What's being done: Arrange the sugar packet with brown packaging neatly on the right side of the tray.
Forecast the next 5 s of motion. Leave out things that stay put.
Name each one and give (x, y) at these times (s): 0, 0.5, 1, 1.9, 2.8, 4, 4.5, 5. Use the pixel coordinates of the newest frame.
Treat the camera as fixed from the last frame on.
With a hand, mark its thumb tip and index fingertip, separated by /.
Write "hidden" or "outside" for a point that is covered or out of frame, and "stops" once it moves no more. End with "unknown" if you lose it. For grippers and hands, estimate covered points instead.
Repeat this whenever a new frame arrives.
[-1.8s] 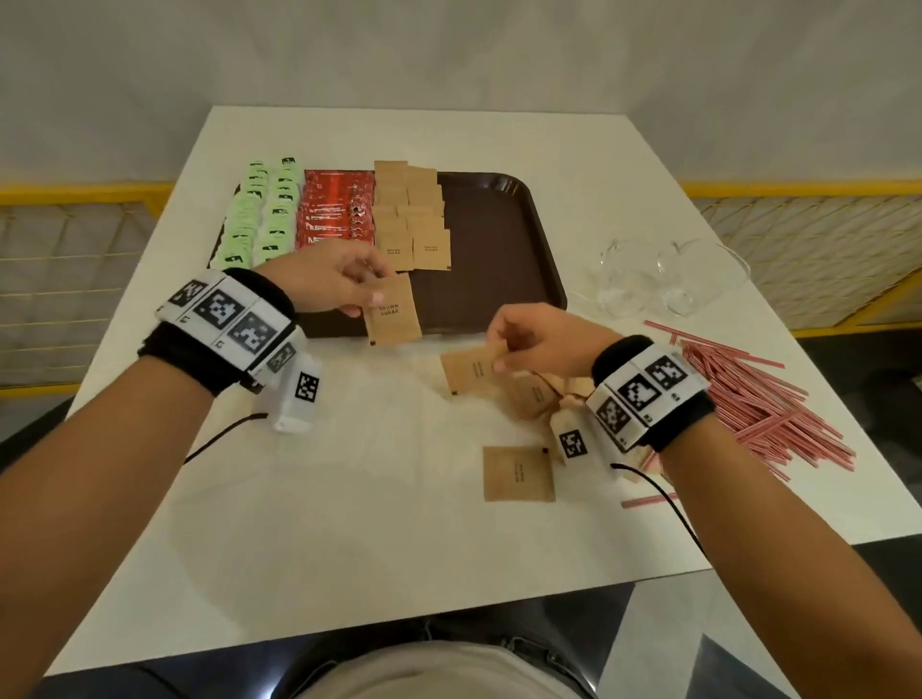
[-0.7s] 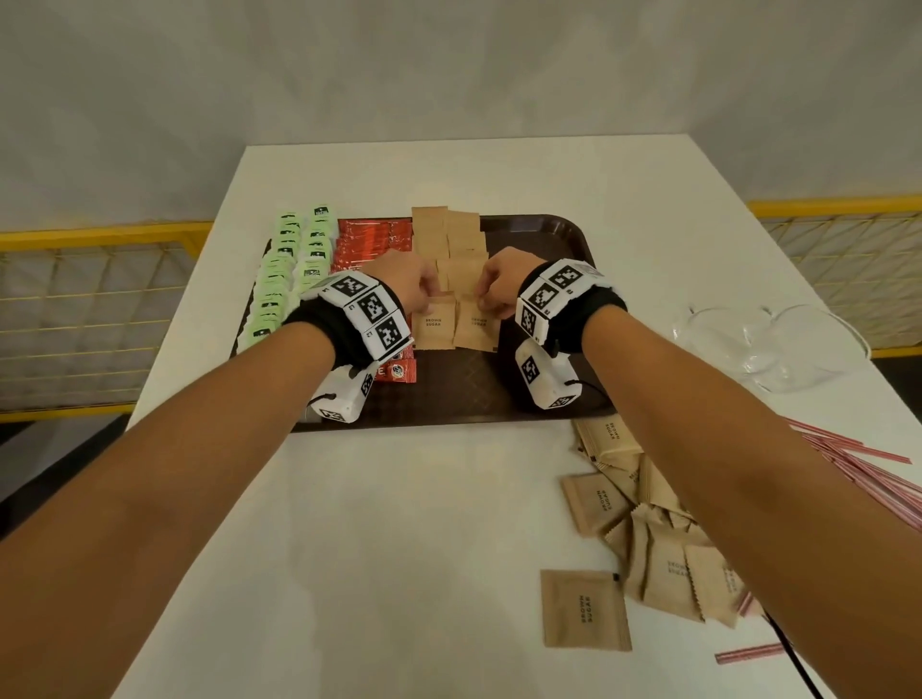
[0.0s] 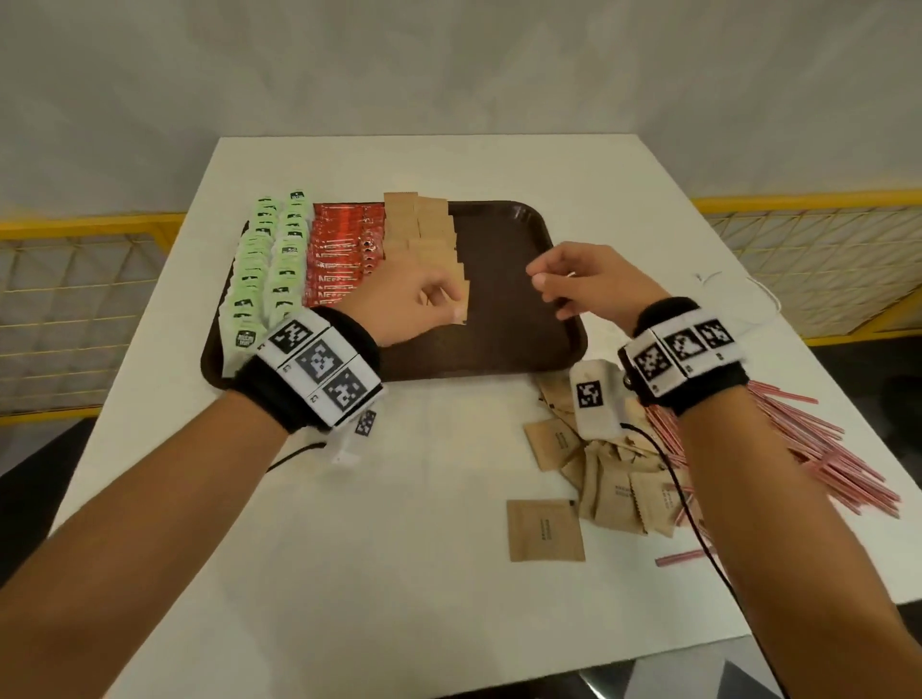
brown sugar packet: (545, 529) (546, 533) (545, 535) (543, 558) (408, 304) (419, 321) stops
brown sugar packet: hidden hidden (609, 433) (565, 386) (467, 301) (456, 300) (448, 308) (449, 308)
left hand: (463, 306)/(463, 297) (553, 524)/(539, 473) (549, 533)/(538, 508) (548, 553)/(535, 523) (407, 306)/(406, 254) (437, 327)/(428, 296) (426, 333)/(421, 300) (435, 324)/(431, 289)
right hand: (534, 277)/(527, 273) (599, 432)/(587, 387) (599, 427)/(578, 404) (565, 372)/(558, 346) (479, 290)/(477, 279) (467, 307)/(468, 289) (447, 320)/(461, 305) (451, 313)/(465, 306)

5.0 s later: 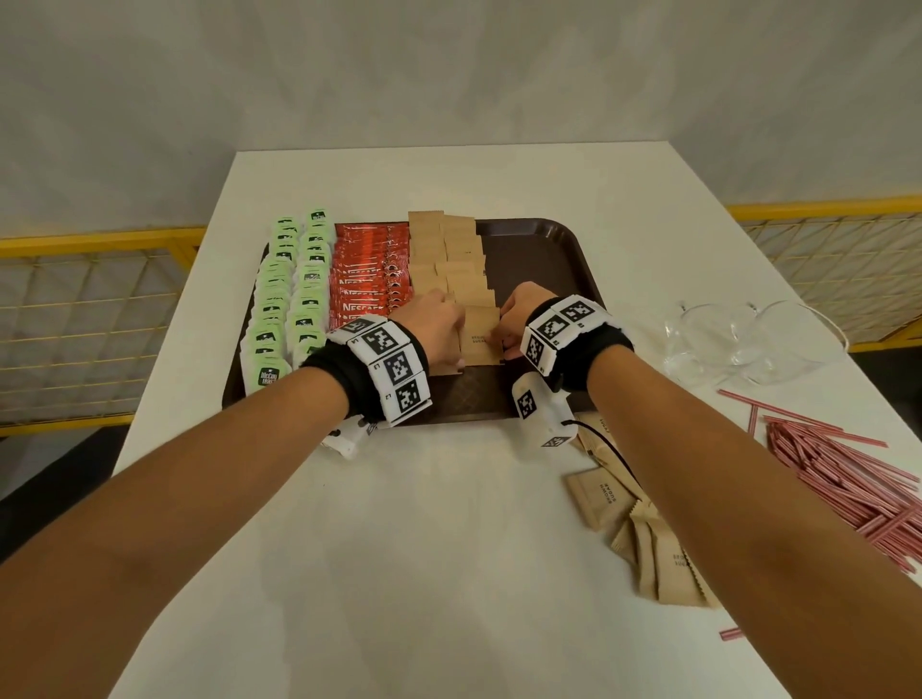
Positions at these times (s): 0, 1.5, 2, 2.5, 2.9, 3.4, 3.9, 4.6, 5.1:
brown sugar packet: (448, 355) (491, 371) (491, 371) (491, 371) (491, 371) hidden hidden hidden hidden
brown sugar packet: (480, 337) (500, 346) (500, 346) (500, 346) (500, 346) hidden hidden hidden hidden
brown sugar packet: hidden (616, 457) (592, 478) (564, 467) (518, 416) (452, 360) (438, 359) (438, 362) (438, 368)
brown sugar packet: hidden hidden (647, 474) (641, 440) (601, 410) (505, 356) (485, 358) (481, 358) (481, 365)
left hand: (467, 358)/(461, 319) (599, 460)/(630, 413) (590, 491)/(599, 444) (563, 444)/(576, 430) (509, 392)/(516, 389) (450, 336)/(452, 323) (437, 338)/(436, 330) (442, 340)/(438, 333) (459, 347)/(449, 327)
right hand: (481, 341)/(495, 332) (650, 486)/(632, 434) (644, 490)/(628, 442) (627, 425)/(631, 428) (611, 403)/(582, 383) (501, 346)/(491, 329) (476, 354)/(473, 336) (486, 343)/(480, 334) (487, 342)/(483, 329)

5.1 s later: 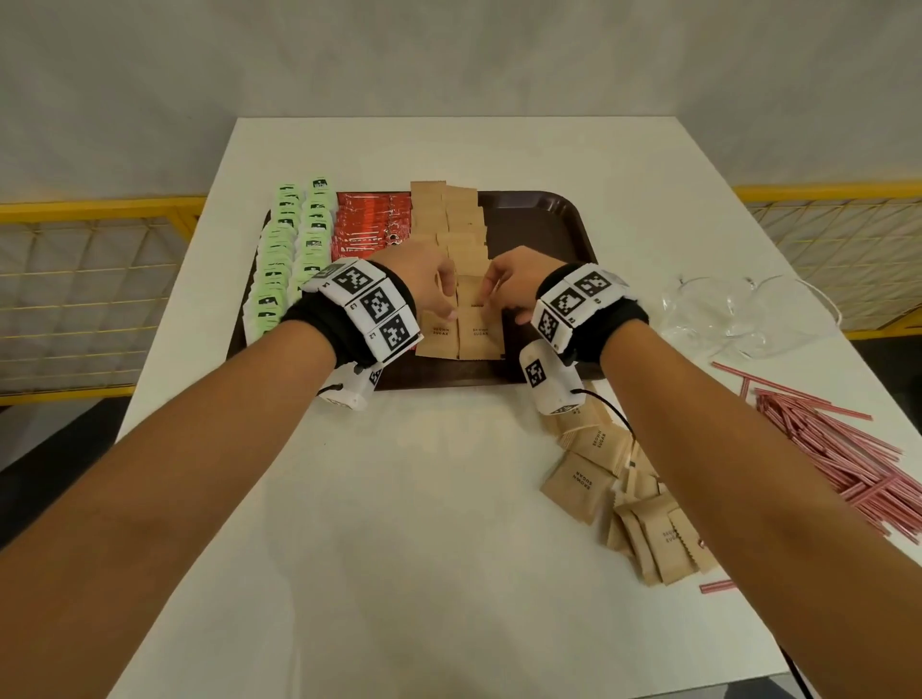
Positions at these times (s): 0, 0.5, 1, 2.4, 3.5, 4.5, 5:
brown sugar packet: (573, 419) (573, 419) (589, 431) (442, 335) (442, 346) (455, 356) (455, 356)
brown sugar packet: (601, 445) (601, 445) (601, 450) (493, 328) (480, 334) (489, 341) (489, 341)
brown sugar packet: (578, 486) (578, 486) (578, 486) (578, 486) (578, 486) (578, 492) (555, 465)
left hand: (459, 315)/(449, 295) (554, 404)/(560, 407) (579, 453)/(562, 408) (430, 314)/(437, 297) (442, 364)/(444, 331) (579, 506)/(579, 454) (550, 460)/(557, 431)
right hand: (486, 310)/(483, 298) (609, 405)/(604, 400) (607, 477)/(606, 421) (503, 322)/(492, 301) (478, 356)/(488, 307) (637, 537)/(606, 465) (606, 499)/(593, 439)

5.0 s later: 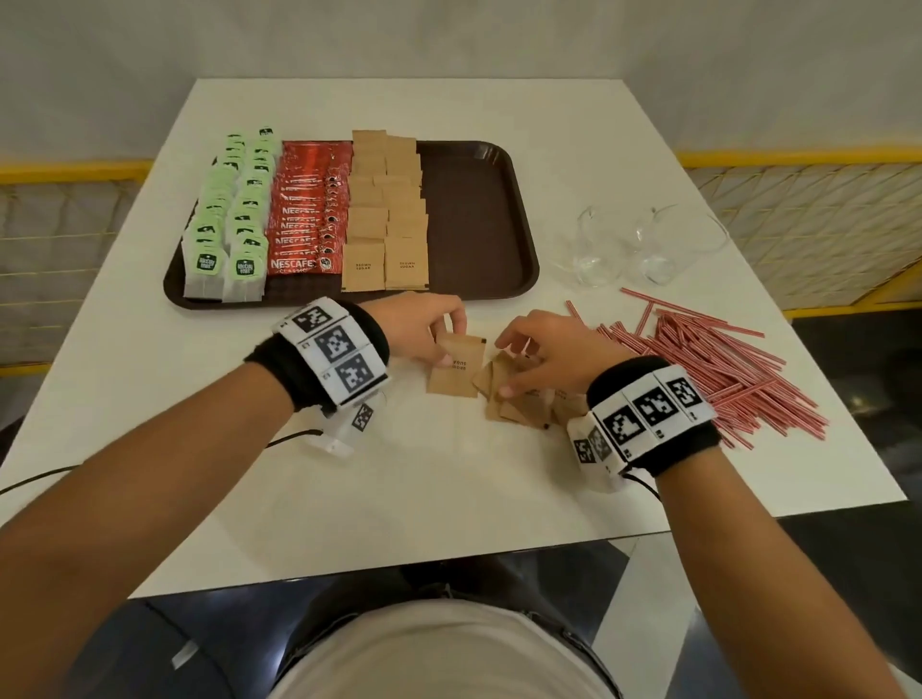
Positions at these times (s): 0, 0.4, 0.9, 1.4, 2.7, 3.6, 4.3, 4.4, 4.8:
brown sugar packet: (457, 365) (443, 326) (356, 276) (359, 256) (359, 267) stops
brown sugar packet: (516, 382) (523, 378) (431, 270) (387, 247) (409, 267) stops
brown sugar packet: hidden hidden hidden hidden hidden hidden (502, 370) (498, 368) (467, 331)
brown sugar packet: hidden hidden hidden hidden hidden hidden (545, 360) (547, 359) (517, 357)
left hand: (453, 362)/(461, 337) (434, 319)/(453, 305) (345, 262)/(356, 252) (365, 241)/(377, 239) (352, 258)/(336, 258) (390, 272)/(385, 245) (509, 390)/(508, 351) (498, 382)/(500, 347) (457, 340)/(470, 315)
right hand: (497, 390)/(495, 344) (522, 395)/(515, 354) (440, 270)/(427, 242) (384, 255)/(371, 250) (410, 266)/(411, 247) (431, 249)/(437, 218) (558, 367)/(530, 333) (555, 370)/(535, 330) (527, 354)/(532, 339)

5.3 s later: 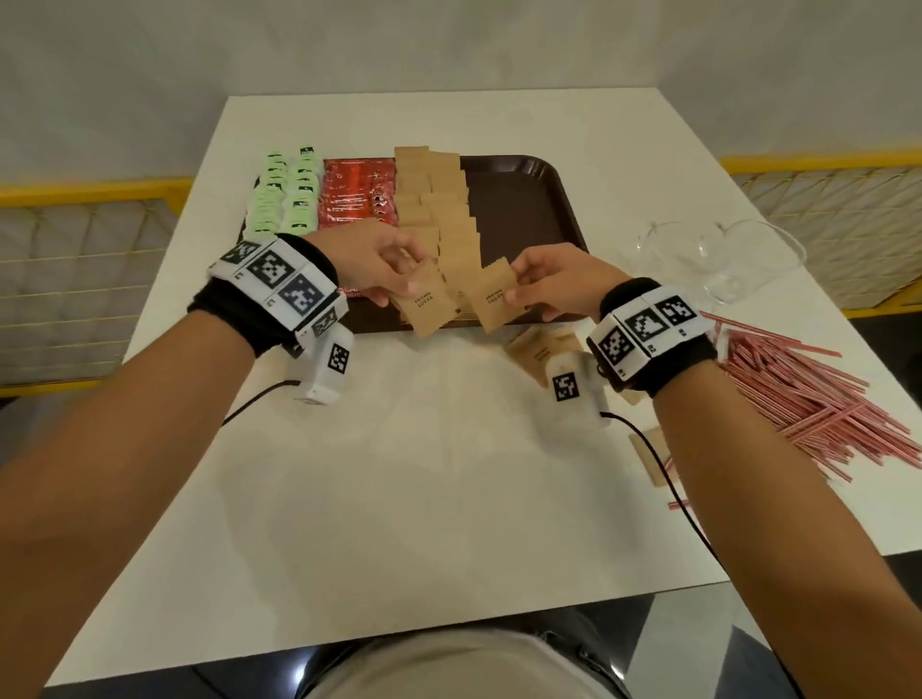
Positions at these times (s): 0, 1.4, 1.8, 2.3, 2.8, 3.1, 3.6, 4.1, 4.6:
brown sugar packet: (425, 298) (429, 291) (427, 281) (426, 279) (422, 280) (421, 279) (421, 279) (421, 279) hidden
brown sugar packet: (493, 294) (463, 285) (460, 274) (460, 273) (461, 280) (464, 280) (468, 280) (468, 280) hidden
brown sugar packet: (536, 353) (536, 353) (536, 353) (536, 353) (536, 353) (536, 353) (553, 367) (490, 363) (453, 307)
brown sugar packet: hidden hidden hidden hidden hidden (566, 349) (581, 369) (526, 366) (486, 350)
left hand: (417, 289)/(430, 266) (429, 314)/(435, 278) (424, 302)/(429, 269) (431, 302)/(430, 240) (433, 300)/(431, 219) (496, 294)/(503, 251) (550, 387)/(553, 345) (500, 362)/(507, 336) (439, 320)/(471, 272)
right hand: (503, 296)/(505, 288) (466, 315)/(487, 284) (458, 305)/(487, 265) (458, 303)/(486, 263) (463, 303)/(489, 263) (528, 285)/(535, 272) (581, 364)/(574, 350) (520, 393)/(541, 350) (505, 366)/(503, 345)

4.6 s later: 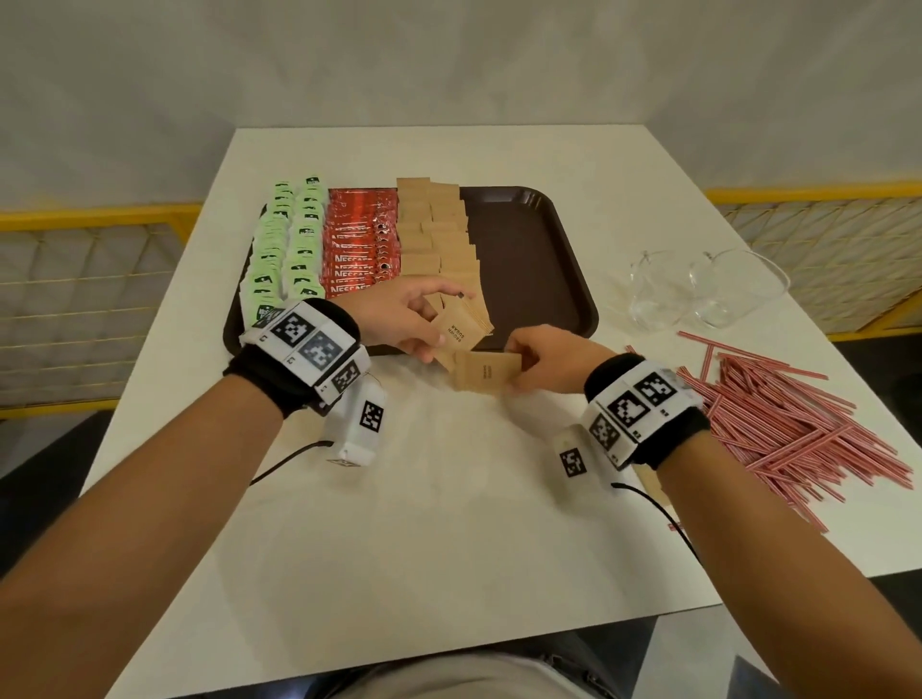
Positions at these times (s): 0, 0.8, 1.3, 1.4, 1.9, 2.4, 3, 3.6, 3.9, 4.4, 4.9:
brown sugar packet: (455, 330) (417, 301) (424, 314) (424, 316) (424, 319) (429, 321) (436, 319) (446, 315) (446, 315) (446, 315) hidden
brown sugar packet: (487, 372) (480, 309) (469, 307) (471, 316) (469, 294) (465, 312) (480, 313) (499, 315) (499, 315) (499, 315) hidden
brown sugar packet: hidden (614, 395) (614, 395) (614, 395) (614, 395) (614, 395) (614, 395) (643, 393) (611, 382) (541, 344) (472, 303)
brown sugar packet: (653, 486) (653, 486) (653, 486) (653, 486) (653, 486) (653, 486) (653, 486) (648, 469) (637, 455) (578, 420) (508, 347)
left hand: (441, 343)/(471, 297) (410, 291)/(429, 267) (420, 304)/(435, 289) (424, 304)/(436, 289) (422, 329)/(428, 293) (432, 338)/(430, 295) (516, 336)/(515, 304) (649, 429)/(618, 384) (584, 402)/(586, 370) (515, 343)/(526, 328) (460, 323)/(471, 284)
right hand: (505, 387)/(502, 368) (489, 314)/(463, 280) (483, 310)/(493, 297) (484, 328)/(489, 301) (474, 293)/(482, 293) (463, 328)/(494, 318) (584, 303)/(598, 308) (656, 483)/(635, 432) (633, 459)/(606, 421) (576, 443)/(569, 413) (520, 345)/(503, 318)

